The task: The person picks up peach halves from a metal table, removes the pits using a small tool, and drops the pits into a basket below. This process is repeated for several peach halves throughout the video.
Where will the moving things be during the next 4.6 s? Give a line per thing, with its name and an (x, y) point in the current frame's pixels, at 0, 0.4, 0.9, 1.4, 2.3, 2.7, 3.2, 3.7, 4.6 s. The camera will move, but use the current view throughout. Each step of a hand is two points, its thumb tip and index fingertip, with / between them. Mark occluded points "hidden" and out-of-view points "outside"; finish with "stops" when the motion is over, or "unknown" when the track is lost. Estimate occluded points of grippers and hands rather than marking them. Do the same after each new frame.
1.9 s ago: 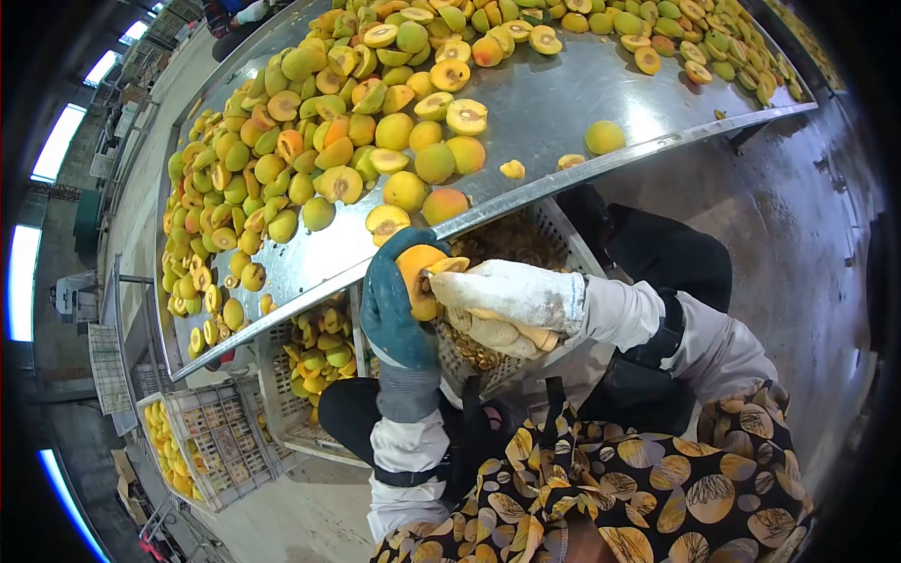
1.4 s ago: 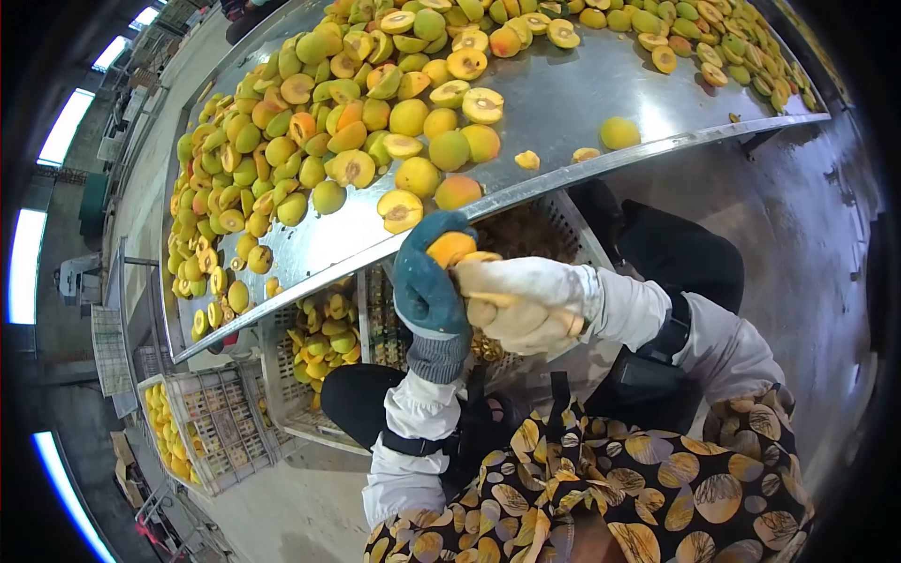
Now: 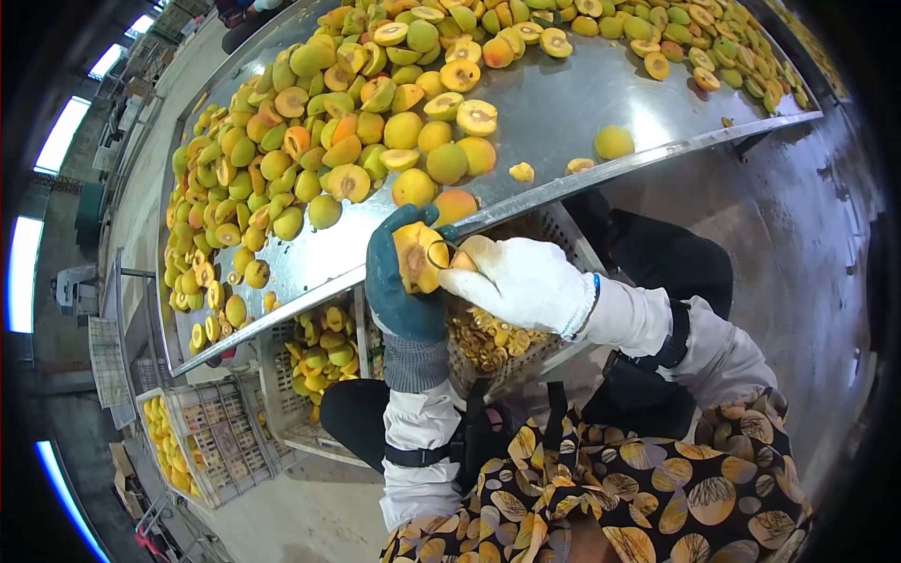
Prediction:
small wooden-handled pitting tool: (456, 260) (459, 268) (465, 276) (478, 271) (462, 306) (493, 292) (503, 288) (454, 277) (465, 279)
yellow peach half: (418, 258) (438, 261) (446, 265) (462, 252) (413, 307) hidden hidden hidden hidden
yellow peach half: (414, 189) (414, 189) (414, 189) (414, 189) (414, 189) (414, 189) (405, 256) (423, 274) (443, 268)
left hand: (407, 238)/(411, 212) (403, 248)/(429, 226) (405, 255)/(437, 235) (433, 241)/(450, 222) (354, 271)/(415, 266) (415, 197)/(369, 189) (388, 263)/(387, 223) (386, 259)/(398, 235) (415, 275)/(420, 242)
right hand: (447, 284)/(472, 268) (449, 291)/(473, 283) (452, 286)/(467, 308) (462, 282)/(488, 324) (459, 347)/(481, 311) (489, 319)/(511, 301) (468, 241)/(478, 312) (444, 293)/(461, 302) (455, 294)/(477, 317)

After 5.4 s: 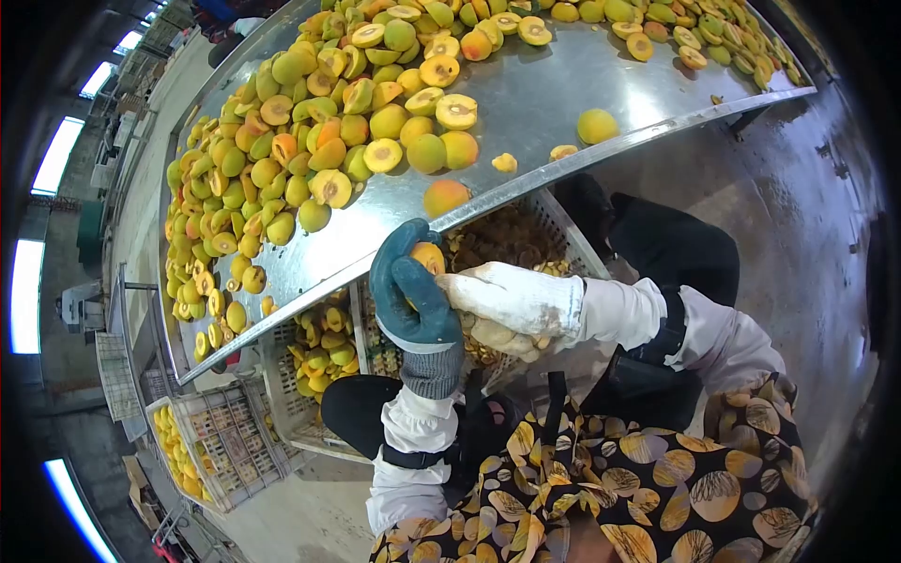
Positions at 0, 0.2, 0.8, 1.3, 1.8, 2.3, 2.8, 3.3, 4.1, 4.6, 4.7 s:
small wooden-handled pitting tool: (458, 286) (479, 304) (439, 292) (427, 320) (475, 292) (470, 290) (434, 286) (437, 289) (442, 288) (460, 286) (460, 285)
yellow peach half: (427, 262) (431, 266) (422, 273) (397, 308) hidden hidden hidden hidden hidden hidden hidden
yellow peach half: (329, 189) (329, 189) (329, 189) (329, 189) (329, 189) (394, 271) (406, 285) (415, 280) (425, 270) hidden hidden
left hand: (402, 265)/(413, 232) (389, 264)/(426, 227) (383, 256)/(429, 241) (360, 295)/(399, 268) (322, 195)/(291, 198) (382, 257)/(393, 231) (349, 279)/(406, 252) (367, 279)/(407, 250) (383, 242)/(439, 239) (298, 252)/(278, 256) (336, 212)/(302, 207)
right hand: (442, 286)/(465, 327) (449, 264)/(478, 318) (431, 299)/(460, 322) (418, 336)/(459, 358) (468, 313)/(496, 293) (430, 263)/(452, 314) (427, 309)/(454, 292) (423, 303)/(452, 320) (432, 309)/(462, 302) (453, 308)/(483, 285) (454, 309)/(483, 286)

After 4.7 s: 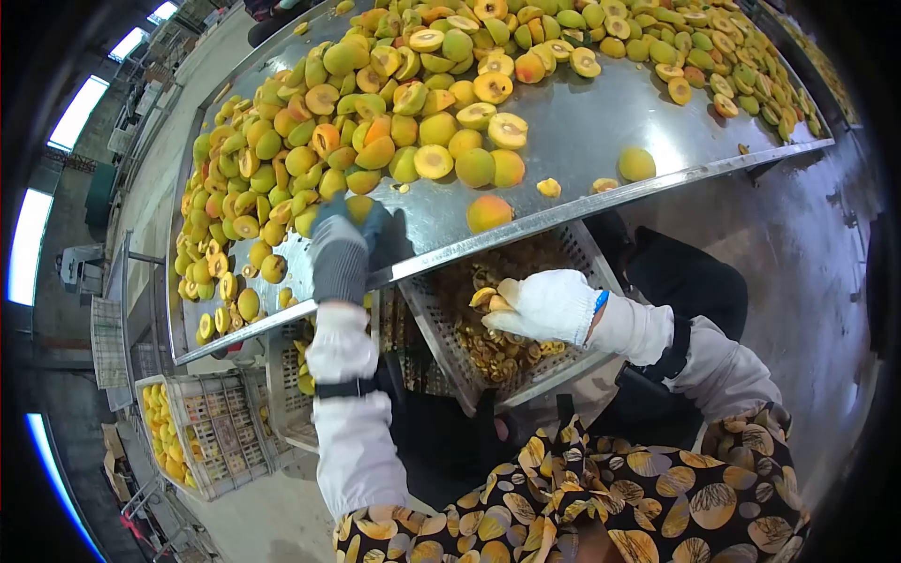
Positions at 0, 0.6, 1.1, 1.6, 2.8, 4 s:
small wooden-handled pitting tool: (498, 301) (482, 272) (481, 290) (481, 280) (523, 320) (479, 310)
yellow-green peach half: (359, 210) (436, 276) (445, 281) (453, 287) (489, 268) (392, 328)
left hand: (376, 211)/(340, 201) (402, 257)/(435, 241) (413, 264)/(428, 251) (433, 265)/(441, 249) (437, 266)/(467, 239) (347, 284)/(389, 289)
right hand: (491, 324)/(519, 304) (469, 281)/(479, 297) (479, 312)/(507, 289) (474, 291)/(494, 298) (494, 298)/(512, 338) (487, 330)/(501, 297)

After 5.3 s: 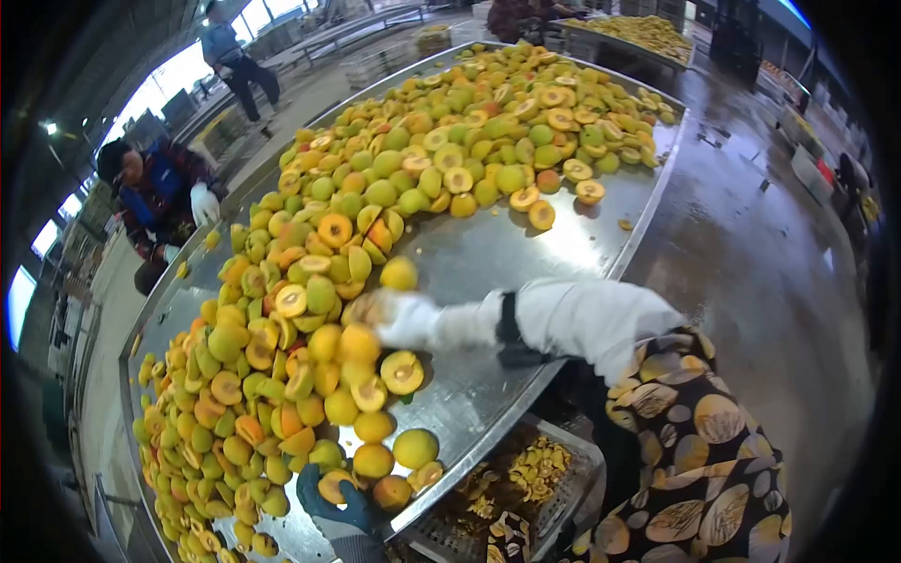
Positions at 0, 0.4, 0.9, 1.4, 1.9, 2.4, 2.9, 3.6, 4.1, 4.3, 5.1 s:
small wooden-handled pitting tool: (366, 310) (523, 164) (425, 254) (471, 141) (325, 348) (501, 178) (397, 267) (411, 383) outside (432, 558) outside
yellow peach half: (335, 487) hidden hidden hidden (328, 500) (321, 516) (317, 516) (332, 539) outside (397, 562) (410, 562)
left hand: (343, 485)/(313, 470) (345, 485)/(318, 476) (336, 481)/(311, 473) (326, 490)/(303, 479) (297, 496)/(294, 481) (305, 511)/(285, 502) (314, 509)/(289, 503) (342, 530)/(311, 528) outside/(347, 546) outside/(358, 547) outside/(391, 540)
right hand: (366, 330)/(358, 323) (502, 205)/(499, 213) (431, 264)/(422, 248) (451, 161)/(461, 157) (311, 371)/(320, 342) (486, 192)/(496, 177) (387, 286)/(383, 275) (389, 409)/(397, 379) outside outside/(446, 553) outside

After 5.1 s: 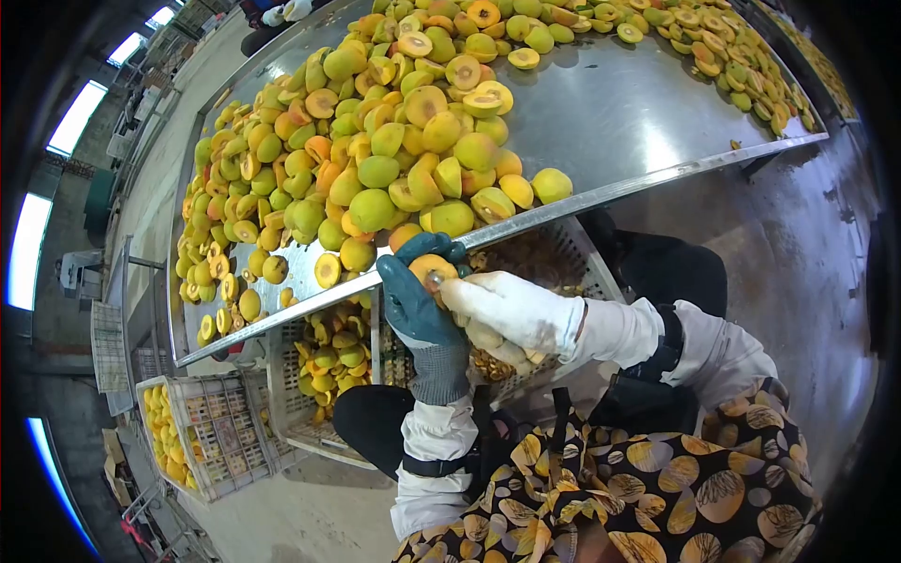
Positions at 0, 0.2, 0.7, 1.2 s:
small wooden-handled pitting tool: (453, 286) (446, 292) (464, 318) (477, 305)
left hand: (382, 267)/(426, 242) (375, 274)/(432, 248) (377, 261)/(431, 245) (334, 255)/(314, 260)
right hand: (447, 288)/(463, 331) (443, 290)/(460, 334) (443, 299)/(469, 340) (469, 326)/(486, 308)

